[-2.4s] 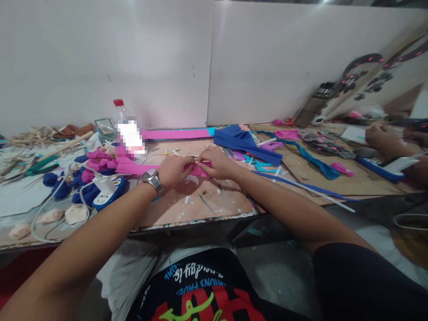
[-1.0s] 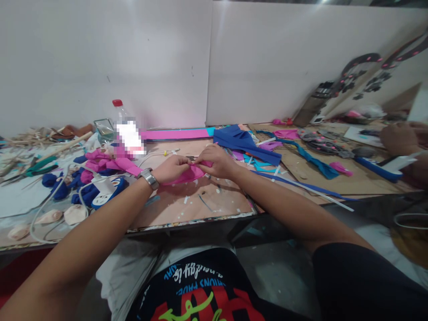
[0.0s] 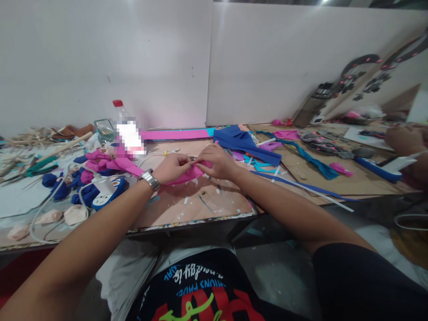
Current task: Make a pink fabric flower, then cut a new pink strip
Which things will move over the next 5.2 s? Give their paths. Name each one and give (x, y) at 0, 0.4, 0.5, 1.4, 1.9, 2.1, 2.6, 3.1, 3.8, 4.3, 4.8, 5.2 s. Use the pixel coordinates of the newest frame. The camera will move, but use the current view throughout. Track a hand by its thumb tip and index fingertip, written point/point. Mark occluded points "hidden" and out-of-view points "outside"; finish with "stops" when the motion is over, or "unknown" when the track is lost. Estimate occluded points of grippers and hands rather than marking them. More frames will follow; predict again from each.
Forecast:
pink fabric strip: (189, 175) (193, 171) (193, 171) (192, 167) (194, 166) (193, 167) (191, 172) (190, 172) (191, 171) (196, 170) stops

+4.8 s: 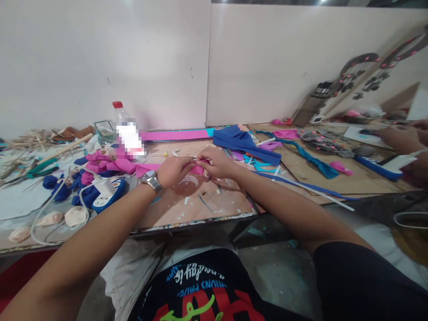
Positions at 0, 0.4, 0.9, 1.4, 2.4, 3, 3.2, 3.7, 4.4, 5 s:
pink fabric strip: (196, 170) (195, 171) (190, 167) (187, 183) (175, 189) (160, 207) stops
left hand: (195, 164)/(193, 167) (193, 165)/(192, 169) (182, 163)/(186, 164) (185, 181)/(199, 180) (193, 168)/(196, 178) (197, 174)/(189, 182) (197, 173)/(189, 181) (198, 173)/(193, 180) (196, 169)/(193, 175) (193, 170)/(192, 173)
right hand: (197, 163)/(198, 165) (198, 164)/(199, 166) (202, 163)/(202, 164) (203, 166)/(203, 168) (206, 159)/(207, 161) (200, 172)/(200, 174) (198, 173)/(197, 173) (197, 170)/(195, 170) stops

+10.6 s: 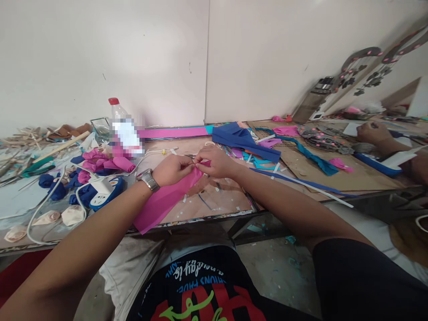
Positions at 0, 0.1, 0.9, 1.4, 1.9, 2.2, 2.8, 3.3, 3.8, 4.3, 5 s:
pink fabric strip: (164, 199) (164, 199) (165, 195) (166, 193) (166, 192) (167, 192) (167, 193) (167, 192) stops

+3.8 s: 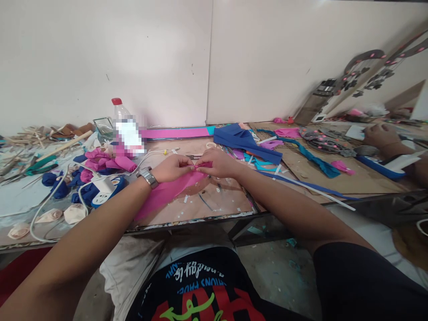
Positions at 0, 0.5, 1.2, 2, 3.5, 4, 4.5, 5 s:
pink fabric strip: (167, 191) (167, 190) (167, 189) (180, 183) (171, 189) (169, 192) (169, 191) (184, 182)

